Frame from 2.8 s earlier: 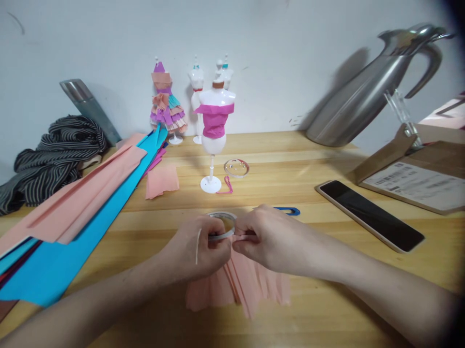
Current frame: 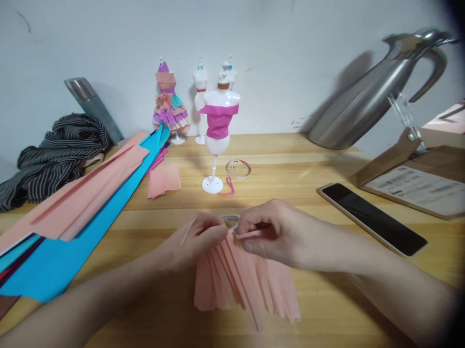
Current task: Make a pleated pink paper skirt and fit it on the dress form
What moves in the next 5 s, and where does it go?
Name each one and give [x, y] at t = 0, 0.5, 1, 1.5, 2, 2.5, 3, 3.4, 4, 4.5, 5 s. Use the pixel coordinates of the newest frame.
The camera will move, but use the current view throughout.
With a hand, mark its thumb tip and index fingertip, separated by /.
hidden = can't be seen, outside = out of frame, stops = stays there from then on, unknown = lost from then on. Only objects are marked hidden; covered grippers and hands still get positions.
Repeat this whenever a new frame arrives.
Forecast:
pleated pink paper skirt: [243, 275] [242, 273] [253, 276] [263, 272] [269, 270] [263, 262] [242, 245] [228, 220] [225, 215] [232, 227] [242, 234]
white tape roll: [227, 223] [227, 225] [229, 226] [226, 221] [225, 215] [223, 213] [218, 205] [206, 185] [208, 191] [210, 197] [221, 197]
left hand: [225, 229]/[213, 243] [228, 242]/[209, 244] [237, 239]/[214, 248] [234, 232]/[214, 246] [238, 232]/[219, 248] [236, 227]/[213, 245] [220, 216]/[199, 226] [203, 197]/[186, 213] [197, 194]/[180, 209] [217, 212]/[197, 224] [223, 220]/[212, 233]
right hand: [246, 245]/[255, 255] [252, 249]/[262, 250] [255, 244]/[271, 247] [248, 244]/[264, 244] [242, 237]/[251, 247] [239, 236]/[248, 248] [236, 220]/[248, 220] [273, 268]/[252, 245] [238, 228]/[250, 245] [256, 176]/[239, 167] [249, 198]/[238, 211]

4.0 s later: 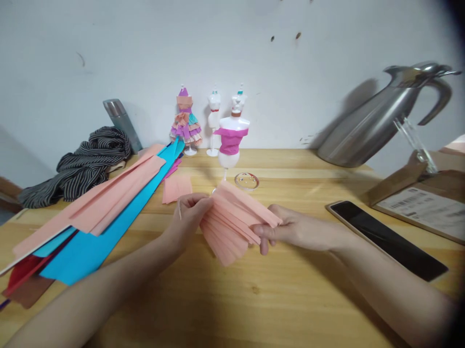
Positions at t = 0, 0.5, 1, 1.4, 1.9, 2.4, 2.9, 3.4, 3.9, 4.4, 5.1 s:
pleated pink paper skirt: [236, 221] [242, 232] [250, 239] [240, 243] [220, 247] [219, 245] [230, 246] [240, 256] [244, 258] [249, 259] [252, 258]
white tape roll: [221, 200] [223, 204] [232, 205] [227, 203] [210, 202] [205, 208] [221, 211] [225, 217] [227, 216] [228, 215] [231, 215]
left hand: [211, 201]/[195, 213] [229, 218]/[211, 228] [234, 226]/[224, 237] [227, 222]/[216, 234] [213, 216]/[203, 224] [208, 221]/[199, 222] [221, 224]/[207, 231] [225, 229]/[208, 233] [227, 228]/[211, 236] [229, 228]/[214, 237] [237, 227]/[224, 241]
right hand: [247, 233]/[258, 251] [264, 188]/[249, 179] [258, 207]/[248, 218] [262, 205]/[252, 220] [239, 290]/[224, 225] [240, 240]/[245, 252] [245, 230]/[250, 223] [246, 236]/[258, 240] [243, 234]/[253, 235] [236, 238]/[253, 242] [241, 237]/[250, 242]

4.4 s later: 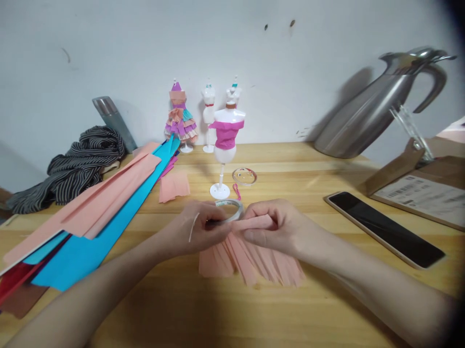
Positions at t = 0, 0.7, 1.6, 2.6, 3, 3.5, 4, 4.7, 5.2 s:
pleated pink paper skirt: [248, 256] [252, 255] [250, 250] [249, 249] [245, 245] [244, 252] [246, 253] [244, 267] [242, 266]
white tape roll: [226, 212] [229, 211] [226, 210] [229, 210] [222, 207] [229, 212] [219, 221] [230, 224] [229, 224]
left hand: [227, 225]/[212, 235] [236, 224]/[223, 239] [242, 233]/[218, 241] [238, 227]/[216, 238] [238, 228]/[212, 235] [232, 223]/[211, 235] [211, 190]/[226, 236] [237, 234]/[215, 239] [234, 234]/[216, 241]
right hand: [235, 235]/[252, 238] [239, 233]/[249, 239] [242, 230]/[249, 238] [234, 229]/[239, 227] [230, 224]/[250, 227] [234, 216]/[246, 230] [237, 221]/[256, 221] [236, 229]/[253, 229] [238, 236]/[250, 240]

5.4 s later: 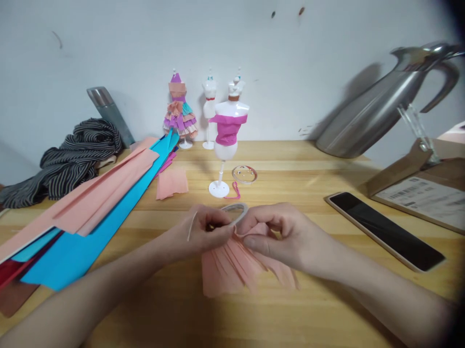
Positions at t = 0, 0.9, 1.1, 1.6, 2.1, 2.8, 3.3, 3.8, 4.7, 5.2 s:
pleated pink paper skirt: [243, 263] [236, 256] [236, 257] [242, 255] [254, 253] [267, 238] [251, 244] [250, 247] [247, 253] [244, 251]
white tape roll: [231, 216] [231, 209] [233, 208] [233, 207] [233, 207] [230, 205] [229, 204] [228, 207] [231, 211] [231, 212]
left hand: [236, 229]/[226, 243] [235, 224]/[230, 241] [238, 228]/[229, 246] [239, 228]/[239, 239] [240, 229]/[230, 244] [236, 214]/[233, 229] [231, 216]/[223, 233] [231, 219]/[220, 237] [239, 225]/[229, 244] [242, 224]/[232, 243]
right hand: [239, 237]/[243, 243] [255, 238]/[256, 254] [253, 240]/[248, 255] [247, 241]/[239, 251] [249, 229]/[251, 242] [262, 199]/[248, 196] [250, 228]/[231, 182] [248, 225]/[231, 189] [241, 220]/[232, 195] [240, 223]/[229, 199]

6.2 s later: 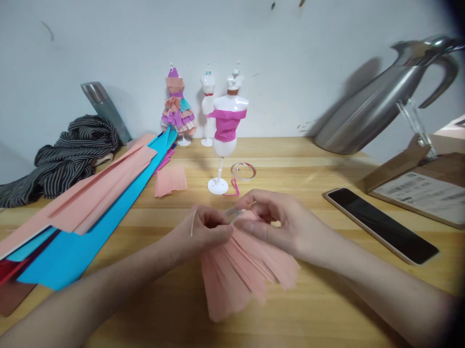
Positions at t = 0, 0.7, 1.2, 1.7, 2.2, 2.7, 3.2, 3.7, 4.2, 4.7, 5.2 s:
pleated pink paper skirt: [243, 264] [231, 248] [230, 249] [232, 249] [236, 251] [235, 254] [238, 259] [228, 234] [223, 218] [239, 243] [238, 250]
white tape roll: [229, 216] [222, 204] [222, 205] [224, 206] [225, 208] [226, 208] [228, 213] [214, 196] [205, 188] [222, 203] [221, 205]
left hand: [232, 233]/[213, 239] [220, 222]/[211, 234] [221, 220]/[219, 235] [223, 224]/[223, 237] [226, 225]/[225, 238] [236, 226]/[227, 242] [233, 228]/[224, 242] [217, 205]/[206, 219] [207, 197]/[194, 209] [227, 220]/[215, 236] [228, 221]/[223, 237]
right hand: [236, 225]/[239, 219] [242, 224]/[264, 241] [240, 225]/[259, 244] [240, 225]/[261, 239] [241, 224]/[266, 235] [242, 223]/[264, 235] [237, 225]/[266, 233] [234, 227]/[245, 227] [243, 227]/[263, 225] [238, 213]/[253, 221] [240, 225]/[256, 243]

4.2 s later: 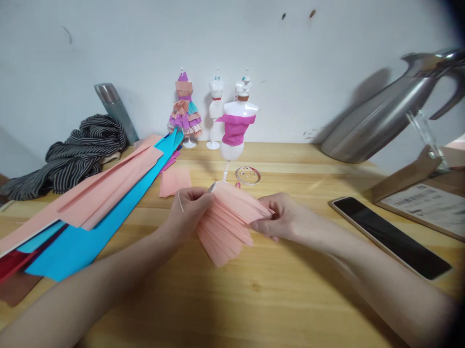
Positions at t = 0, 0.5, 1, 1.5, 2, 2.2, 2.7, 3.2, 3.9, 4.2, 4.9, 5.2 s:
pleated pink paper skirt: [229, 220] [245, 246] [244, 253] [245, 253] [246, 253] [247, 255] [247, 256] [245, 256] [241, 265] [236, 274] [245, 260] [242, 262]
white tape roll: [211, 189] [229, 206] [228, 208] [230, 209] [231, 211] [231, 211] [231, 211] [231, 212] [236, 217] [234, 222] [231, 212] [230, 211]
left hand: [213, 198]/[200, 210] [233, 222]/[221, 238] [234, 224]/[228, 239] [234, 225]/[229, 241] [232, 228]/[223, 243] [233, 227]/[223, 242] [234, 226]/[226, 242] [233, 230]/[222, 244] [241, 225]/[218, 237] [249, 238]/[213, 235] [234, 226]/[216, 234] [238, 226]/[215, 233]
right hand: [249, 231]/[269, 229] [245, 216]/[260, 225] [248, 228]/[263, 247] [248, 224]/[256, 236] [248, 223]/[262, 240] [249, 224]/[261, 241] [249, 226]/[262, 243] [251, 223]/[263, 239] [242, 224]/[262, 231] [236, 229]/[257, 238] [242, 223]/[258, 233] [247, 225]/[255, 239]

